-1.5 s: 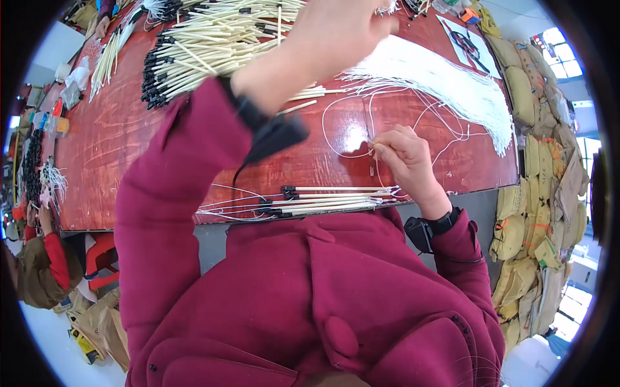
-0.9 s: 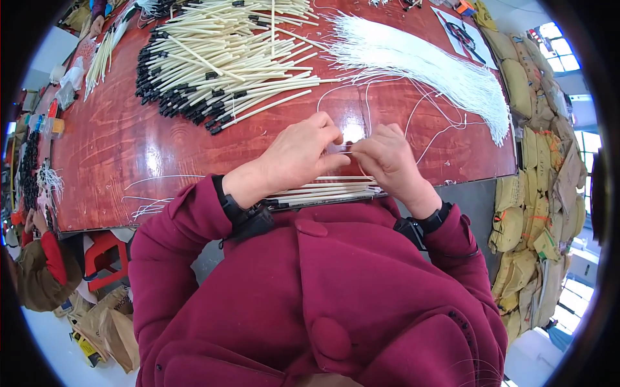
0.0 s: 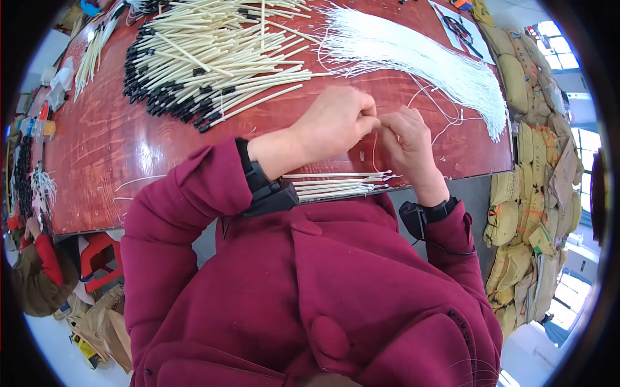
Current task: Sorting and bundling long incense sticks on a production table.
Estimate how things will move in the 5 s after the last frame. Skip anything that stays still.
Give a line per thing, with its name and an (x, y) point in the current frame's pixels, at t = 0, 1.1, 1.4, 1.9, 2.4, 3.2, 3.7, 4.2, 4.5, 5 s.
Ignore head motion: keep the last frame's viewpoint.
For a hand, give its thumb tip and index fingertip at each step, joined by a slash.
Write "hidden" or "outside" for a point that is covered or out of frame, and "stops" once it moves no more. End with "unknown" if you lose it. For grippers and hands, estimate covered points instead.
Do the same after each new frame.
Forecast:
cream stick with black tip: (253, 104) (253, 104) (253, 104) (250, 106) (249, 116) (190, 178) (193, 176) (192, 175) (192, 175) (191, 170)
thin white string: (376, 145) (312, 130) (304, 134) (319, 130) (322, 129) (304, 131) (303, 130) (302, 125) (301, 124) (301, 118)
left hand: (379, 123)/(367, 117) (242, 141)/(234, 145) (240, 141)/(232, 147) (275, 121)/(273, 116) (260, 118)/(260, 115) (192, 176)/(193, 170) (196, 175)/(197, 168) (195, 175)/(197, 168) (196, 172)/(197, 167) (198, 166)/(197, 160)
right hand: (380, 125)/(380, 122) (393, 131)/(396, 107) (377, 150)/(383, 116) (387, 147)/(385, 116) (390, 141)/(386, 116) (386, 145)/(385, 117) (385, 147)/(384, 116) (385, 148)/(384, 115) (384, 149)/(384, 115) (382, 153)/(384, 116)

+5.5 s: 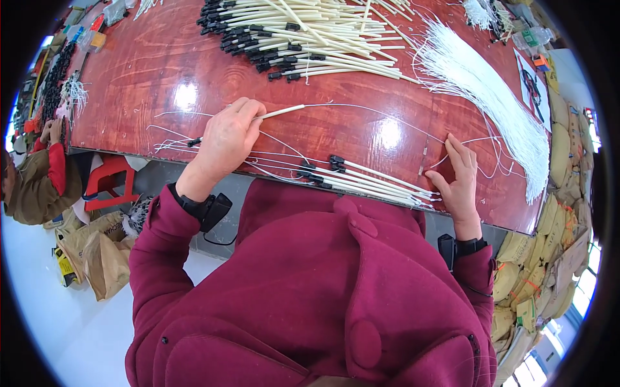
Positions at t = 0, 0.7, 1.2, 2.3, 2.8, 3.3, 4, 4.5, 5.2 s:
cream stick with black tip: (248, 120) (365, 120) (359, 120) (391, 169) (384, 167) stops
cream stick with black tip: hidden hidden hidden hidden hidden hidden (348, 71) (341, 80) (252, 128)
thin white string: (382, 113) (312, 125) (305, 118) (201, 113) stops
thin white string: hidden hidden (479, 140) (450, 137) (460, 144) (389, 131) (389, 131) (394, 131) (380, 128)
left hand: (260, 119)/(261, 113) (389, 143)/(391, 137) (302, 116)/(296, 109) (348, 171)/(354, 157) (419, 151)/(419, 147) (325, 126)/(325, 122) (367, 91)/(367, 85) (356, 88)/(362, 82) (266, 129)/(271, 121)
right hand: (433, 173)/(448, 139) (416, 171)/(430, 134) (407, 133)/(408, 127) (474, 149)/(485, 150) (481, 147)/(486, 138) (435, 155)/(441, 129) (432, 169)/(438, 136) stops

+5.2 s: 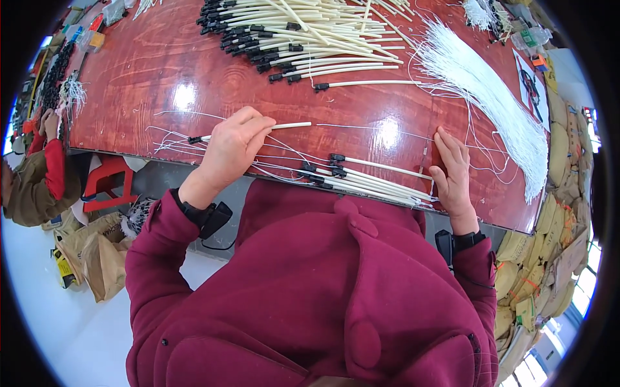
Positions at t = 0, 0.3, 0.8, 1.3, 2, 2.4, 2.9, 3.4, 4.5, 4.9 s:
cream stick with black tip: (252, 129) (256, 129) (274, 122) (348, 130) (373, 148) (386, 165) stops
thin white string: (380, 129) (380, 129) (389, 124) (409, 141) (253, 123) (224, 116) stops
thin white string: hidden hidden hidden hidden hidden hidden hidden (420, 59) (427, 112) (439, 125)
left hand: (266, 130)/(271, 121) (271, 130)/(278, 122) (290, 124)/(297, 118) (369, 151)/(373, 139) (161, 108)/(156, 109) (256, 120)/(253, 101) (359, 148)/(359, 132) (416, 58)/(406, 40) (406, 134)/(401, 139) (407, 135)/(404, 141)
right hand: (431, 165)/(438, 134) (424, 167)/(437, 134) (421, 172)/(438, 133) (413, 166)/(433, 120) (417, 157)/(418, 152) (431, 171)/(436, 160) (509, 156)/(515, 149) (458, 142)/(463, 125) (417, 133)/(427, 105) (467, 123)/(465, 114)

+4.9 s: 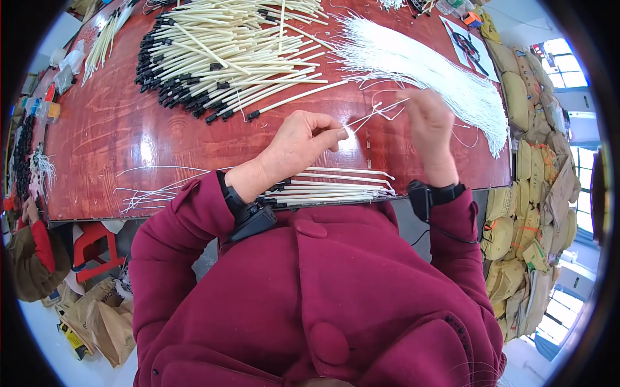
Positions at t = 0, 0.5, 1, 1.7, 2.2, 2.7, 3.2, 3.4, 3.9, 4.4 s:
cream stick with black tip: (296, 97) (296, 97) (296, 97) (296, 97) (296, 97) (296, 97) (301, 99) (255, 125) (190, 162) (201, 159)
thin white string: (373, 114) (412, 107) (425, 123) (358, 129) (321, 136) (334, 136) (346, 136) (326, 137) (317, 138) hidden
left hand: (343, 135)/(343, 141) (332, 118)/(341, 117) (334, 60)/(335, 76) (321, 138)/(308, 139) (268, 138)/(263, 145) (280, 137)/(271, 134) (320, 101)/(320, 94) (279, 124)/(280, 118) (203, 160)/(205, 154) (218, 158)/(220, 151)
right hand: (401, 103)/(397, 95) (460, 84)/(449, 81) (493, 97)/(479, 94) (397, 141)/(395, 112) (381, 173)/(378, 129) unknown

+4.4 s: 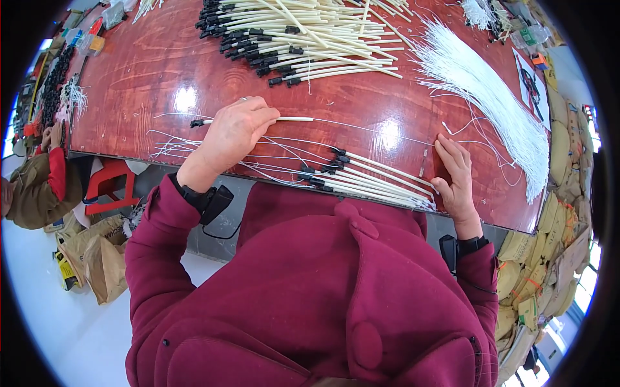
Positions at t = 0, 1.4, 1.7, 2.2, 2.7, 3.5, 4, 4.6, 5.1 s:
cream stick with black tip: (253, 119) (257, 115) (258, 116) (278, 118) (373, 119) (368, 115) (368, 120) (381, 158) (385, 167)
thin white string: hidden (372, 148) (374, 146) (384, 144) (366, 130) (328, 106) (327, 113) (254, 131) (237, 126)
left hand: (271, 123)/(275, 116) (270, 123)/(277, 118) (271, 123)/(279, 117) (291, 123)/(294, 120) (400, 142)/(403, 137) (328, 106)/(324, 104) (329, 110)/(330, 106) (151, 119)/(147, 114) (348, 163)/(351, 149)

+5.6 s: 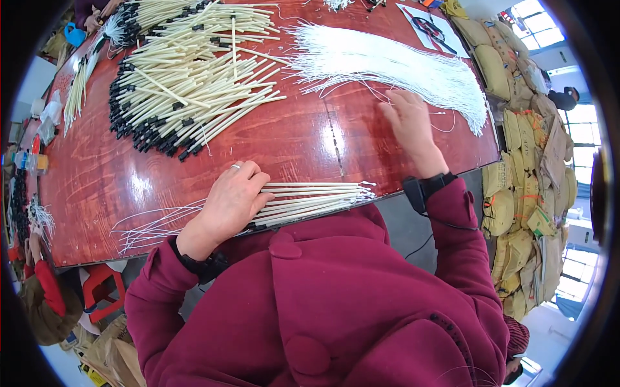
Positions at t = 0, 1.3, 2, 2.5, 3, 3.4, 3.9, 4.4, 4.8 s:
cream stick with black tip: hidden hidden hidden (233, 124) (216, 134) (174, 204) (192, 189) (211, 175) (255, 162)
thin white string: (380, 95) (328, 116) (284, 144) (311, 133) (303, 136) (289, 139) (289, 138) (302, 133) (316, 143)
left hand: (267, 196)/(265, 182) (223, 127)/(221, 127) (225, 163)/(219, 165) (266, 110)/(265, 104) (243, 133)/(243, 128) (190, 193)/(188, 190) unknown
right hand: (384, 105)/(389, 97) (384, 150)/(395, 117) (354, 157)/(357, 113) (356, 154)/(356, 113) (357, 151)/(358, 113) (355, 152)/(357, 112) (353, 154)/(356, 112) (347, 163)/(350, 114) (333, 155)/(329, 116)

